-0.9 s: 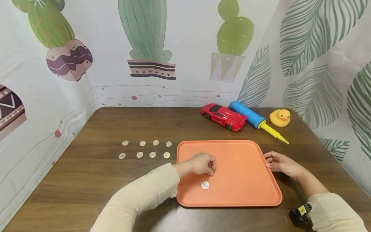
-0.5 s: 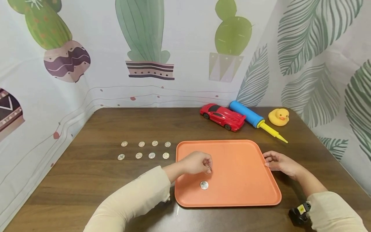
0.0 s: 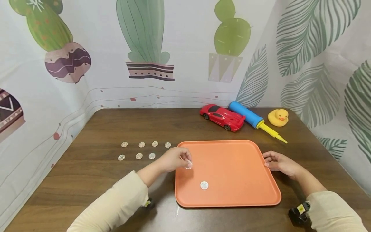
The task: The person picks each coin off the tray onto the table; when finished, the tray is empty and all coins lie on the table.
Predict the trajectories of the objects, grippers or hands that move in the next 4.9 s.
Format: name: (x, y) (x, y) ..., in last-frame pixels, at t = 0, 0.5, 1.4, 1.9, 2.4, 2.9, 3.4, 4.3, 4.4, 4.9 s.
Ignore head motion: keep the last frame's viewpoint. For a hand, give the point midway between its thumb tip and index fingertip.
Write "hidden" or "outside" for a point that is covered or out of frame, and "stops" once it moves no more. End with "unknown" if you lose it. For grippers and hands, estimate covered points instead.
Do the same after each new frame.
silver coin: (188, 164) (170, 163) (164, 170) stops
left hand: (191, 164) (172, 163) (164, 169) (165, 170) (166, 168) (178, 167) (197, 176) (207, 188) stops

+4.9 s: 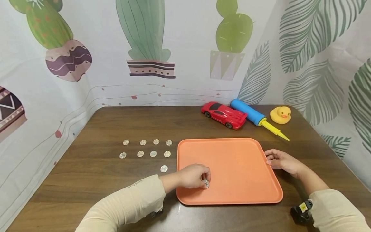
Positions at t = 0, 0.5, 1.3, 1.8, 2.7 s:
silver coin: (206, 184) (199, 177) (164, 164) (150, 166) (149, 168)
left hand: (208, 186) (200, 177) (164, 163) (151, 165) (149, 166)

